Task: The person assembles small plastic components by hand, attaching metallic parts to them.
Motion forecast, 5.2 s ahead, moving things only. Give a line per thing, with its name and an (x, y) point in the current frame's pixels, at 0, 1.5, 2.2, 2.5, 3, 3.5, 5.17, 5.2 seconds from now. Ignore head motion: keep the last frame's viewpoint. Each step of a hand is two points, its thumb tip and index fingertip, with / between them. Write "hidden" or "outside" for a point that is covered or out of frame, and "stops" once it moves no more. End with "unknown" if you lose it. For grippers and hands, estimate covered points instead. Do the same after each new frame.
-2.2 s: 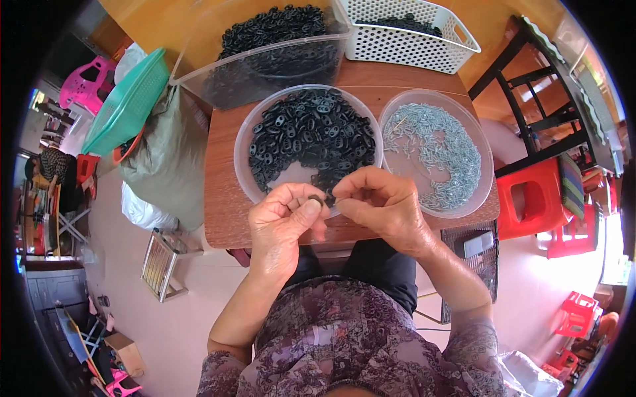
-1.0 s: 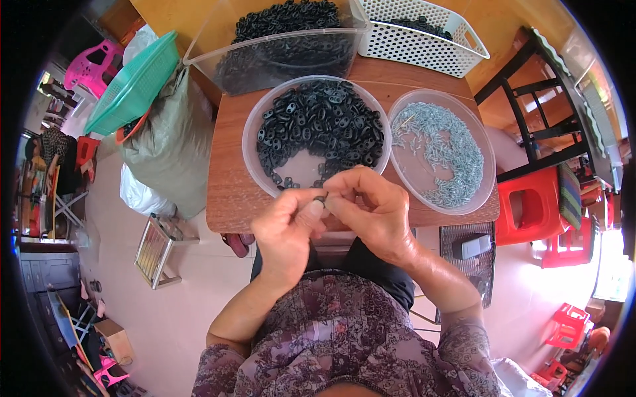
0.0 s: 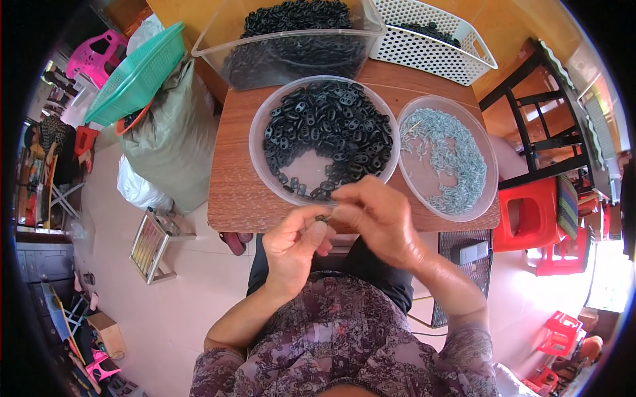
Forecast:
small black plastic piece: (322, 218) (305, 192) (302, 194) (307, 195) stops
black oval plastic buckle frame: hidden (325, 179) (321, 188) (323, 190) (334, 193) (323, 188) (316, 195) (316, 196)
left hand: (322, 222)/(326, 212) (304, 197)/(305, 180) (300, 197)/(303, 185) (302, 197)/(305, 189) (297, 199)/(301, 191) (310, 209)/(304, 185) stops
right hand: (347, 205)/(345, 194) (334, 180)/(327, 170) (327, 186)/(321, 176) (329, 192)/(328, 180) (341, 197)/(336, 187) (334, 184)/(330, 179) (328, 198)/(325, 191) (328, 199)/(324, 192)

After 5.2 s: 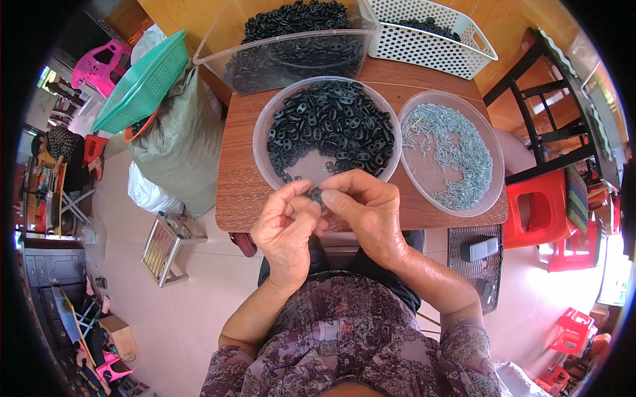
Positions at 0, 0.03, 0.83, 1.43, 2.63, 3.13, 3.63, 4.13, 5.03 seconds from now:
small black plastic piece: (311, 197) (311, 197) (322, 210) (323, 214) (325, 219) (321, 223) (323, 229) (328, 228) hidden
black oval plastic buckle frame: (317, 194) (317, 195) (326, 204) (326, 209) (327, 216) (323, 220) (325, 227) (330, 227) (437, 12)
left hand: (312, 206)/(306, 183) (311, 206)/(306, 182) (318, 213)/(321, 191) (317, 219)/(311, 193) (319, 226)/(319, 201) (313, 229)/(312, 206) (316, 237)/(311, 215) (321, 232)/(319, 219) (324, 172)/(329, 168)
right hand: (329, 196)/(326, 189) (329, 197)/(325, 190) (333, 221)/(336, 196) (329, 223)/(334, 200) (328, 228)/(334, 202) (325, 234)/(331, 209) (324, 236)/(331, 213) (331, 235)/(335, 215) (442, 10)/(446, 16)

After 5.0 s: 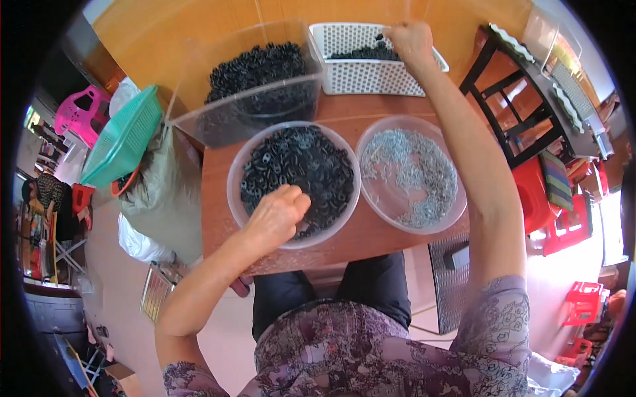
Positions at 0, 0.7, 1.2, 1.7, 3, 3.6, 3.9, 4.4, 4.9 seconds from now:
small black plastic piece: hidden (283, 219) (300, 232) (312, 231) (299, 235) (289, 225) (287, 226) (286, 234) (273, 233)
left hand: (294, 214)/(298, 211) (281, 221)/(280, 219) (298, 226)/(299, 230) (307, 225)/(311, 228) (298, 236)/(300, 235) (285, 224)/(288, 225) (285, 226)/(289, 226) (284, 236)/(287, 234) (270, 233)/(273, 230)
right hand: (384, 35)/(389, 40) (387, 200)/(381, 192) (382, 201)/(382, 197) (376, 208)/(376, 201) (308, 238)/(307, 226) (304, 227)/(300, 218) (302, 228)/(303, 224) (295, 236)/(296, 234) (302, 189)/(292, 186)

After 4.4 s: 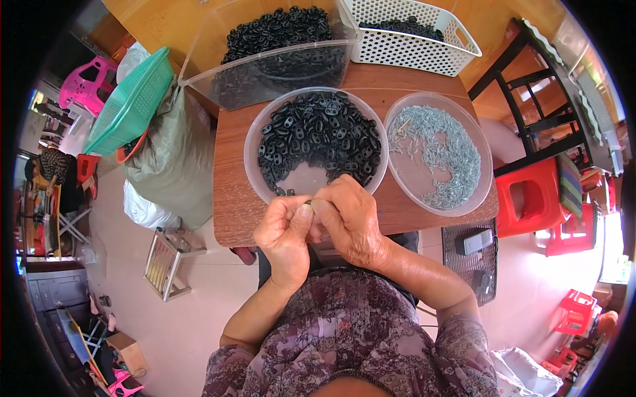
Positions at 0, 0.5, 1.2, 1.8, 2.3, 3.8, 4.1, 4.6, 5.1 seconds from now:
small black plastic piece: (308, 202) (295, 200) (284, 202) (283, 199) (284, 195) (288, 188) (298, 189) (307, 195) (307, 194)
black oval plastic buckle frame: hidden hidden hidden (307, 167) (304, 194) (317, 191) (316, 183) (316, 178) (312, 182)
left hand: (306, 205)/(310, 203) (291, 200)/(294, 197) (281, 201)/(285, 198) (281, 200)/(283, 196) (282, 196)/(283, 190) (285, 188)/(286, 183) (296, 193)/(293, 181) (308, 198)/(301, 188) (307, 196)/(302, 189)
right hand: (318, 206)/(320, 204) (326, 155)/(317, 152) (316, 162)/(310, 156) (315, 173)/(310, 168) (311, 200)/(306, 192) (323, 194)/(321, 182) (327, 183)/(324, 174) (327, 178)/(324, 172) (323, 183)/(323, 175)

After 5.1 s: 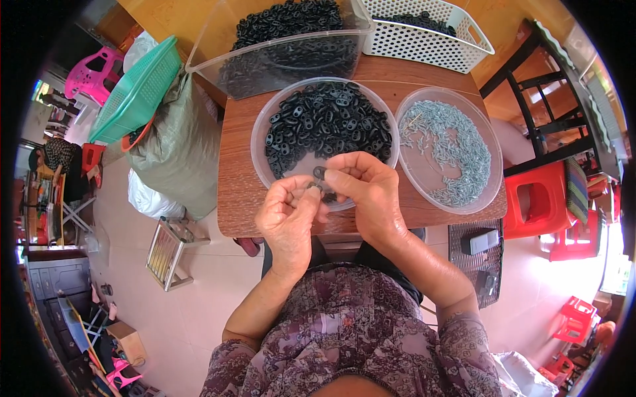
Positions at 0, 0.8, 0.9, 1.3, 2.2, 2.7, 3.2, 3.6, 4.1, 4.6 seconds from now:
small black plastic piece: (315, 186) (316, 190) (316, 189) (319, 192) (315, 197) (321, 197) (319, 201) (317, 196) (315, 204) (319, 206)
black oval plastic buckle frame: (320, 173) (320, 184) (321, 184) (321, 186) (318, 193) (323, 192) (322, 197) (319, 193) (318, 200) (322, 204)
left hand: (314, 188)/(310, 180) (318, 190)/(310, 170) (318, 189)/(313, 170) (315, 193)/(313, 175) (313, 199)/(310, 181) (319, 204)/(312, 179) (314, 208)/(307, 188) (312, 202)/(308, 182) (308, 209)/(302, 185) (310, 209)/(308, 191)
right hand: (331, 175)/(332, 167) (332, 187)/(331, 184) (332, 192)/(331, 184) (329, 206)/(329, 184) (326, 204)/(328, 185) (330, 204)/(332, 182) (329, 205)/(330, 185) (326, 204)/(329, 181) (323, 215)/(326, 188) (327, 209)/(327, 194)

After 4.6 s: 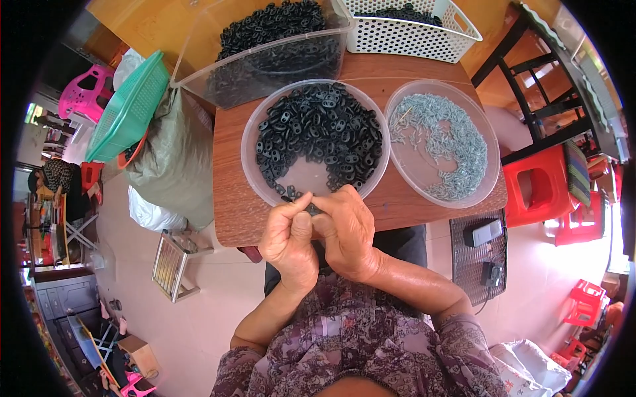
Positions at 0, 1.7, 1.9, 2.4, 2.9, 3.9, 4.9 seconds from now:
small black plastic piece: hidden hidden hidden hidden (310, 160) (317, 186) (323, 196)
left hand: (303, 215)/(300, 197) (303, 190)/(309, 185) (306, 188)/(311, 185) (292, 190)/(297, 186) (305, 158)/(309, 157) (316, 187)/(318, 176) (320, 198)/(323, 192)
right hand: (320, 213)/(318, 198) (412, 167)/(409, 159) (406, 169)/(403, 162) (413, 158)/(414, 156) (339, 185)/(337, 177) (335, 194)/(334, 184) (332, 199)/(330, 181)

